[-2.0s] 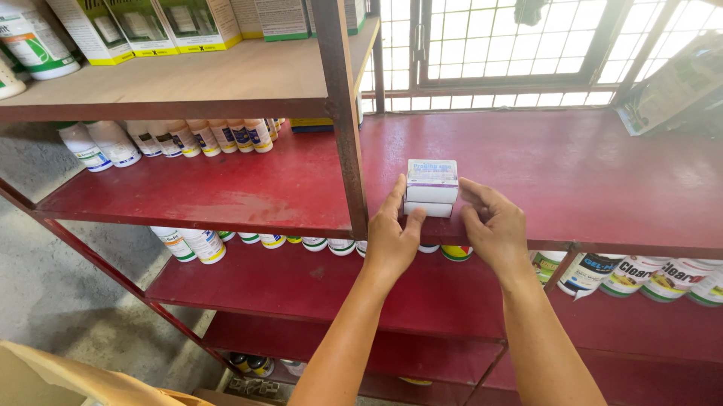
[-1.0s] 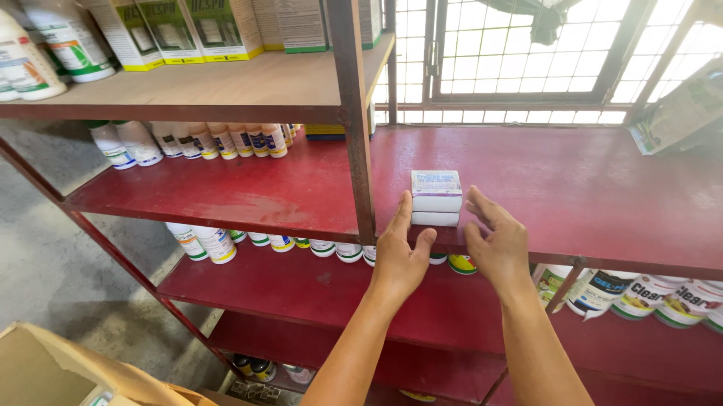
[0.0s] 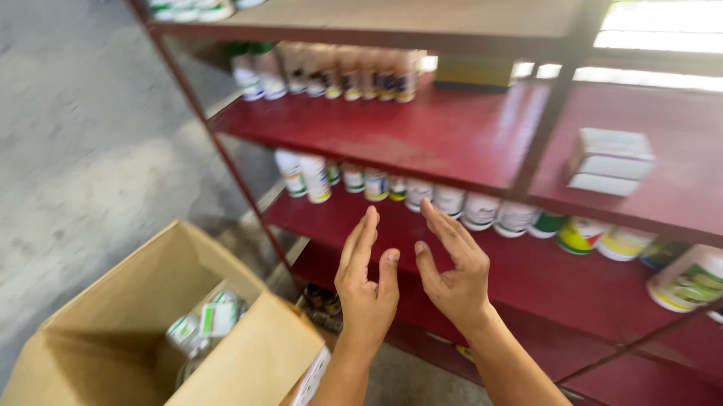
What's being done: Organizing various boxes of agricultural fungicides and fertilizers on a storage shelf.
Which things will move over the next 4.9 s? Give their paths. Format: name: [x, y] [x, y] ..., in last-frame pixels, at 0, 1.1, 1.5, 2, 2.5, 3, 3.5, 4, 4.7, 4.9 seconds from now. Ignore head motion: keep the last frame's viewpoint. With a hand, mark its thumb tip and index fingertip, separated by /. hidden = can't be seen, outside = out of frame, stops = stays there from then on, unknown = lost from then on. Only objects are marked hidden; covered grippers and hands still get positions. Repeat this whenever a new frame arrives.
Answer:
white and purple ProGibb box: hidden hidden hidden hidden [230, 310] [195, 249] [217, 259] [268, 245] [389, 213] [443, 205]
left hand: [393, 248]/[374, 212] [185, 295]/[177, 277] [227, 317]/[225, 318] [237, 331]/[235, 331] [221, 316]/[221, 312] [194, 266]/[174, 247] [209, 285]/[173, 259] [257, 274]/[235, 246] [374, 241]/[362, 211] [425, 232]/[414, 201]
right hand: [422, 241]/[427, 203] [185, 295]/[173, 275] [236, 326]/[240, 314] [243, 339]/[242, 329] [236, 309]/[229, 300] [212, 248]/[218, 246] [244, 251]/[238, 232] [297, 247]/[295, 234] [408, 239]/[413, 202] [462, 233]/[471, 196]

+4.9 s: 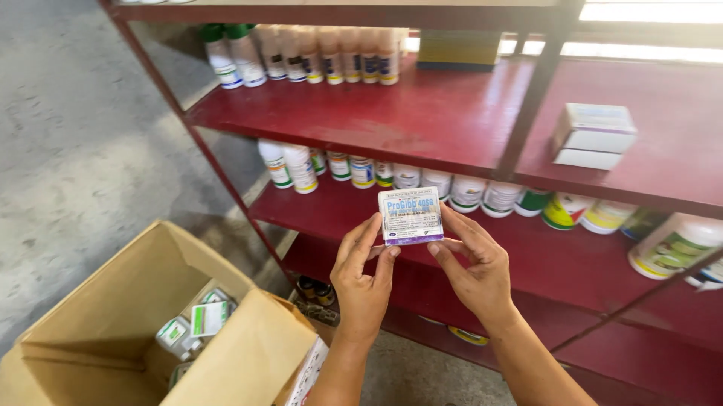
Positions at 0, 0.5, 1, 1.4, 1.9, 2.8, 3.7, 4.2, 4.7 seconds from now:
stack of two white and purple ProGibb boxes: [594, 135] [594, 135] [594, 135] [594, 135] [594, 135] [605, 151] outside outside outside
white and purple ProGibb box: [411, 215] [585, 185] [659, 115] [633, 101] [618, 103] [627, 106] outside outside outside
left hand: [393, 245]/[379, 213] [535, 215]/[536, 175] [621, 140]/[622, 96] [600, 120]/[593, 86] [587, 118]/[576, 90] [594, 148]/[572, 94] outside outside outside
right hand: [433, 244]/[441, 204] [585, 220]/[611, 176] [654, 152]/[685, 109] [636, 130]/[659, 95] [626, 126]/[647, 94] [621, 162]/[670, 98] outside outside outside

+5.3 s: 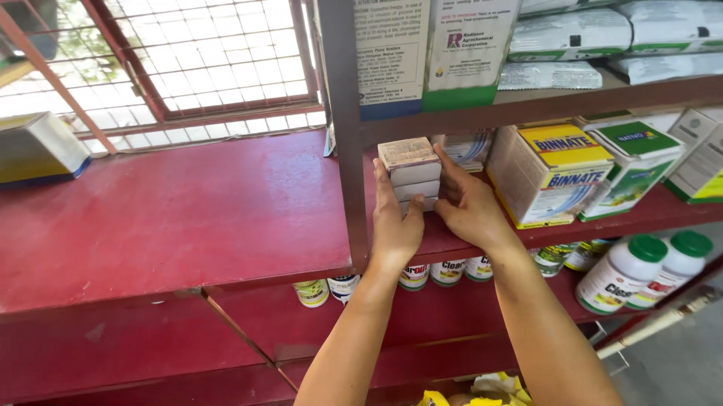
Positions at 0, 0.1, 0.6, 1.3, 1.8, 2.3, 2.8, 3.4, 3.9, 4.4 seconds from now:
stack of two white and purple ProGibb boxes: [415, 195] [412, 195] [401, 191] [404, 180] stops
left hand: [417, 197]/[372, 160] [415, 195]/[370, 159] [406, 191]/[363, 158] [337, 307]/[319, 277] outside outside outside outside outside outside
right hand: [438, 204]/[437, 144] [436, 203]/[436, 144] [430, 202]/[434, 146] [358, 320]/[350, 273] outside outside outside outside outside outside

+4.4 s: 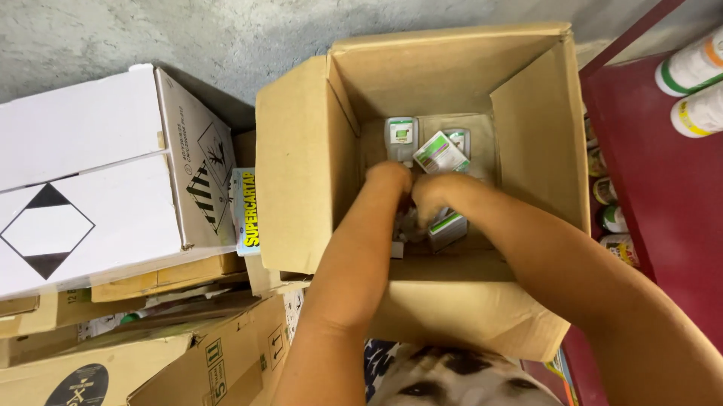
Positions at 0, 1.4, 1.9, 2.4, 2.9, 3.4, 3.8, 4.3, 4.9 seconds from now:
white and purple ProGibb box: hidden [447, 112] [580, 231] outside outside hidden hidden hidden hidden
left hand: [405, 188]/[402, 182] [443, 137]/[438, 74] [514, 276]/[550, 142] outside outside unknown
right hand: [425, 231]/[430, 212] [470, 115]/[499, 65] [563, 249]/[664, 157] outside outside outside unknown

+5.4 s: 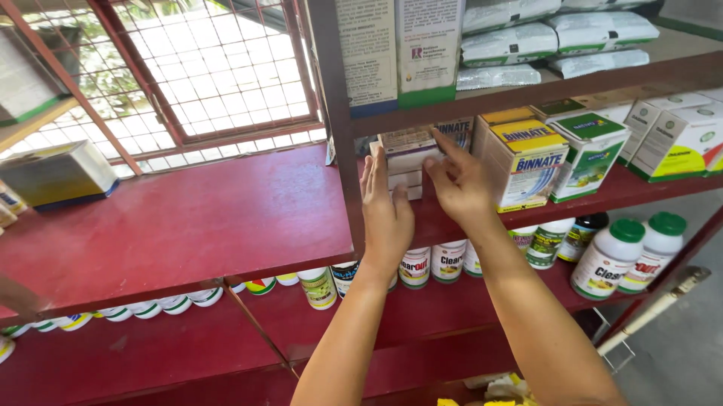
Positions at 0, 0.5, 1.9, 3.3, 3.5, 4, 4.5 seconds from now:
white and purple ProGibb box: [408, 147] [397, 143] [381, 159] hidden hidden hidden hidden
left hand: [402, 186]/[379, 146] [392, 169]/[369, 139] [311, 301]/[286, 273] outside outside outside outside
right hand: [427, 162]/[433, 130] [424, 149]/[422, 127] [352, 301]/[356, 257] outside outside outside outside

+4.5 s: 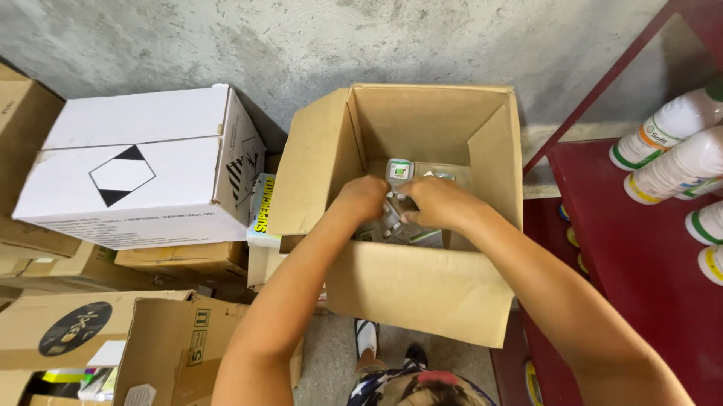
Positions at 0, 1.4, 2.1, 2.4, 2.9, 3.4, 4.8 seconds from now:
white and purple ProGibb box: hidden hidden hidden hidden [442, 177] [536, 231] hidden
left hand: [381, 212]/[386, 195] [396, 250]/[395, 244] [404, 225]/[404, 219] [398, 220]/[399, 214] [403, 163]/[414, 170] [491, 223]/[493, 186] unknown
right hand: [402, 216]/[397, 185] [397, 263]/[396, 251] [402, 252]/[400, 238] [409, 227]/[408, 214] [464, 189]/[469, 161] [556, 280]/[578, 257] unknown

